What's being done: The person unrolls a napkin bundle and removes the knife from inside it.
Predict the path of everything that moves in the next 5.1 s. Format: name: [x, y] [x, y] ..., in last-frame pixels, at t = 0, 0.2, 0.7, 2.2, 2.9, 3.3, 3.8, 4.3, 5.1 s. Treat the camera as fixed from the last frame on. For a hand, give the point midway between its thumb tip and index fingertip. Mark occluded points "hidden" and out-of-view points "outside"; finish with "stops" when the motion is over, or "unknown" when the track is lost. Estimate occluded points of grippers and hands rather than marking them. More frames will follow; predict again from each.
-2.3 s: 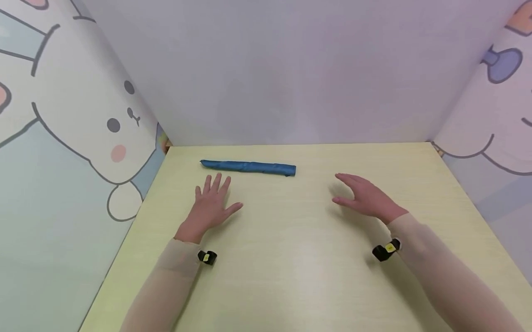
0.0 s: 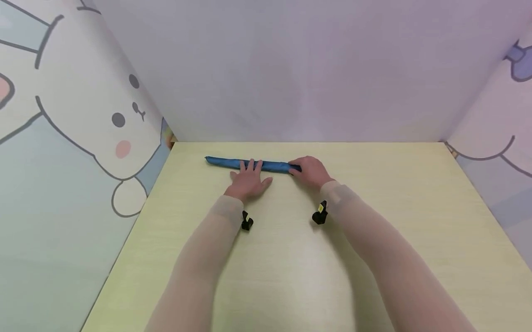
rolled blue cloth napkin: [254, 165] [255, 167] [257, 170] [270, 192] [271, 199] [272, 199] [274, 200] [282, 198] [295, 202]
left hand: [266, 168] [266, 170] [269, 174] [282, 198] [283, 208] [264, 190] [265, 189] [277, 188] [291, 205]
right hand: [289, 168] [289, 169] [292, 174] [303, 216] [294, 237] [292, 228] [288, 229] [292, 231] [303, 229]

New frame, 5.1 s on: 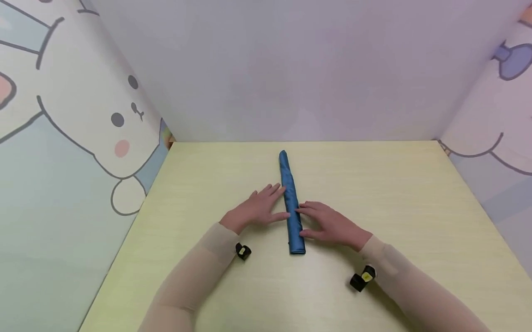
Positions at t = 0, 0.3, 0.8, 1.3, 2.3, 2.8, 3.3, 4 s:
left hand: [288, 202] [292, 222] unknown

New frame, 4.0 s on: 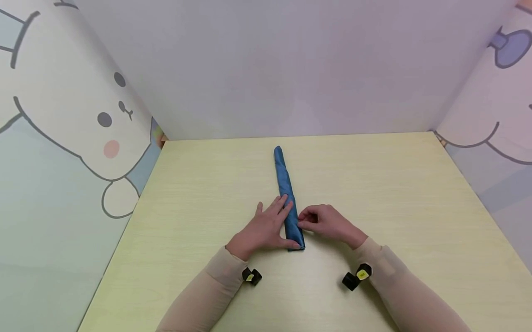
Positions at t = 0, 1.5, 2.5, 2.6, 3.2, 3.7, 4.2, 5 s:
right hand: [299, 226] [302, 229] [302, 232] [302, 231] [313, 235] [316, 239] [307, 240] [287, 234]

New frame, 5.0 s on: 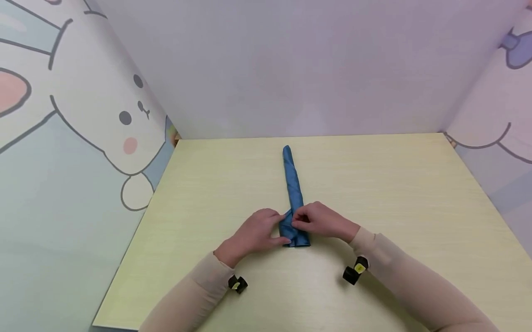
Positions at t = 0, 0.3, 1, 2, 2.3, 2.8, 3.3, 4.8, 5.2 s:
rolled blue cloth napkin: [295, 196] [295, 196] [295, 196] [295, 197] [295, 197] [293, 197] [286, 197] [272, 192] [272, 192]
left hand: [288, 233] [285, 239] [276, 235] [286, 228] [287, 231] [283, 231] [276, 229] [258, 221] [258, 220]
right hand: [294, 229] [295, 228] [294, 219] [291, 215] [292, 215] [290, 216] [282, 214] [265, 208] [263, 207]

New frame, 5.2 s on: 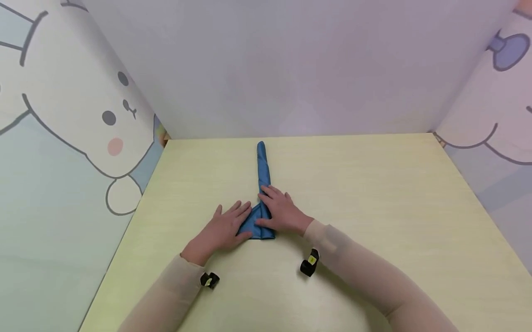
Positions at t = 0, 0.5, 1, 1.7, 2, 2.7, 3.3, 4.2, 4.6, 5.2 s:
rolled blue cloth napkin: [264, 194] [264, 194] [265, 194] [268, 195] [269, 195] [273, 196] stops

